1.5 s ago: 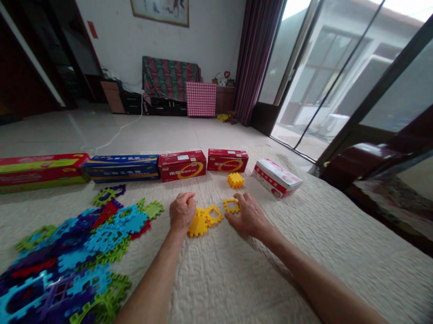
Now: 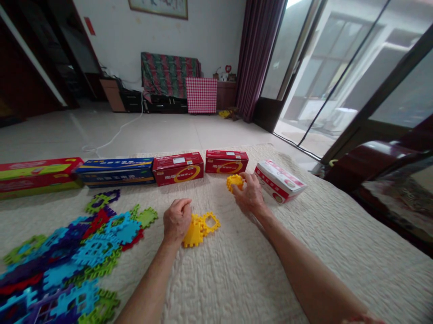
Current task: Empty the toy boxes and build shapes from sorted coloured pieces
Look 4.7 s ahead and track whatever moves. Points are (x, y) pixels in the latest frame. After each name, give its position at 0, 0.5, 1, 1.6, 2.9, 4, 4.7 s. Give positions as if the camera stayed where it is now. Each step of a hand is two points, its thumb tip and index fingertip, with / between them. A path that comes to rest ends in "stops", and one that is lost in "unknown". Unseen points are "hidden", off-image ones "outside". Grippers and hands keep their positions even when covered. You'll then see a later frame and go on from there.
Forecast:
yellow piece with rounded hole: (210, 222) (210, 222) (207, 218) (221, 214) (235, 180) stops
solid yellow toy tile: (194, 231) (194, 231) (194, 231) (194, 231) (194, 231) (214, 223) (228, 209)
left hand: (187, 205)/(192, 202) (185, 205)/(192, 201) (185, 206)/(191, 202) (185, 206)/(192, 201) (187, 205)/(192, 202) (179, 203)/(185, 197) (180, 204)/(185, 198)
right hand: (234, 184)/(238, 176) (222, 221)/(213, 209) (216, 228)/(207, 220) (219, 222)/(225, 201) (236, 184)/(241, 174) (215, 231)/(205, 215) (228, 216)/(224, 202)

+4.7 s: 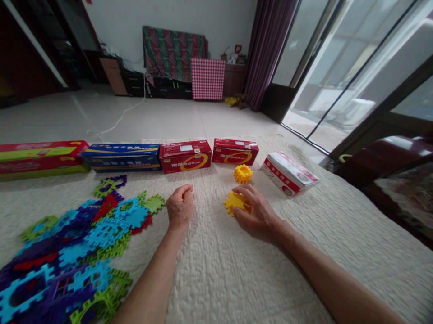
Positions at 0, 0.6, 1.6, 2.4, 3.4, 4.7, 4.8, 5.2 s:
solid yellow toy tile: (236, 200) (251, 189) (255, 189) (254, 189) (245, 168) stops
yellow open frame piece: hidden (244, 207) (244, 207) (244, 207) (244, 207) (244, 205) (245, 205) (251, 184)
right hand: (236, 207)/(232, 193) (249, 193)/(250, 184) (253, 195)/(253, 189) (252, 193)/(254, 184) (243, 172)/(246, 164) (245, 216)/(233, 198) (246, 215)/(234, 196) (250, 193)/(243, 177)

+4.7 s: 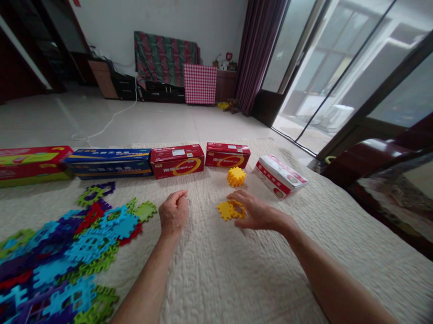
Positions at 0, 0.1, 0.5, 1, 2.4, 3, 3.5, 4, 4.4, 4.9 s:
yellow open frame piece: (237, 209) (238, 208) (244, 188) (238, 172) (237, 173) (237, 173) (237, 173) hidden hidden hidden
solid yellow square tile: (227, 211) (227, 211) (227, 211) (227, 211) (230, 208) (229, 209) (229, 202) (238, 172) stops
right hand: (238, 220)/(227, 202) (239, 219)/(228, 200) (243, 197)/(236, 180) (245, 178)/(234, 165) (234, 202)/(234, 210) (233, 213)/(226, 210) (235, 206)/(229, 199) (243, 176)/(237, 168) (250, 186)/(245, 178) (235, 216)/(227, 211)

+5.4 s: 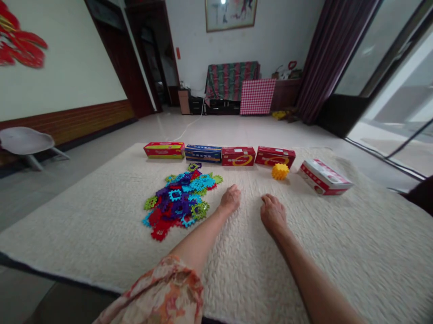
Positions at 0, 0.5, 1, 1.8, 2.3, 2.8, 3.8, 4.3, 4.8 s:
green piece with round hole: (198, 211) (198, 211) (204, 207) (216, 201) (230, 193) (232, 192) (238, 193) (238, 192) (248, 190)
green lattice toy piece: hidden hidden hidden hidden hidden (202, 191) (221, 197) (226, 200) (237, 195)
left hand: (238, 195)/(241, 200) (225, 204)/(228, 204) (200, 214)/(205, 204) (214, 207)/(219, 200) (217, 189)/(220, 182) (201, 191)/(203, 188) (217, 201)/(218, 203) (221, 199)/(225, 198) (201, 194)/(202, 197)
right hand: (266, 203)/(262, 198) (256, 206)/(252, 200) (255, 206)/(251, 201) (256, 206)/(251, 201) (247, 206)/(240, 198) (230, 205)/(227, 198) (238, 201)/(235, 198) (227, 204)/(227, 196) (241, 198)/(238, 195)

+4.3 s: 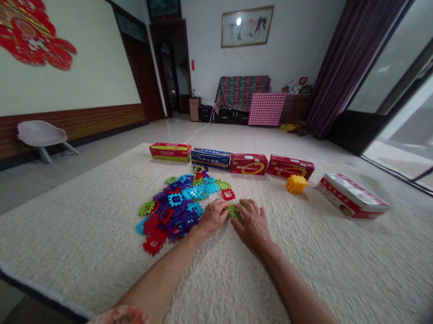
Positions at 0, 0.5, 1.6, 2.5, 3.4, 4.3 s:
green piece with round hole: (248, 203) (259, 202) (267, 201) stops
green lattice toy piece: (233, 212) (246, 206) (249, 205) stops
green square toy tile: (224, 185) (224, 185) (224, 185) (224, 185) (224, 185) (239, 190)
red square frame piece: (228, 194) (228, 194) (228, 194) (228, 194) (228, 194) (240, 198)
left hand: (227, 210)/(232, 209) (204, 201)/(205, 205) (205, 196)/(212, 197) (213, 199)/(214, 204) (240, 200)/(241, 206) (235, 199)/(244, 196)
right hand: (235, 217)/(234, 207) (251, 211)/(247, 207) (256, 212)/(250, 206) (257, 210)/(253, 204) (252, 208)/(250, 203) (255, 210)/(253, 205)

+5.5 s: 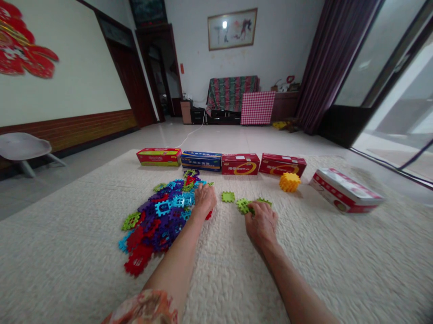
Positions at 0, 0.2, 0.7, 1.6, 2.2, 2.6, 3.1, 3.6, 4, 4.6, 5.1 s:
green lattice toy piece: (244, 206) (244, 206) (244, 206) (235, 198) hidden hidden hidden hidden hidden hidden hidden
green toothed toy piece: (131, 221) (131, 221) (131, 221) (131, 221) (134, 216) (171, 203) (221, 208) stops
red square frame piece: (209, 214) (209, 214) (209, 214) (209, 214) (209, 214) (209, 214) (201, 214) (180, 220) stops
left hand: (212, 194)/(214, 193) (213, 195)/(215, 195) (217, 195)/(222, 193) (197, 194)/(205, 190) (138, 218)/(142, 209) (179, 205)/(181, 193) (205, 208)/(206, 206) (179, 208)/(184, 208) (169, 207)/(175, 206) (180, 212)/(186, 205) (183, 214)/(186, 209)
right hand: (251, 212)/(248, 207) (251, 212)/(248, 207) (251, 212)/(247, 207) (235, 214)/(231, 209) (160, 243)/(161, 227) (202, 211)/(198, 203) (209, 216)/(204, 210) (199, 224)/(195, 220) (192, 230)/(185, 221) (194, 230)/(188, 222) (199, 229)/(194, 224)

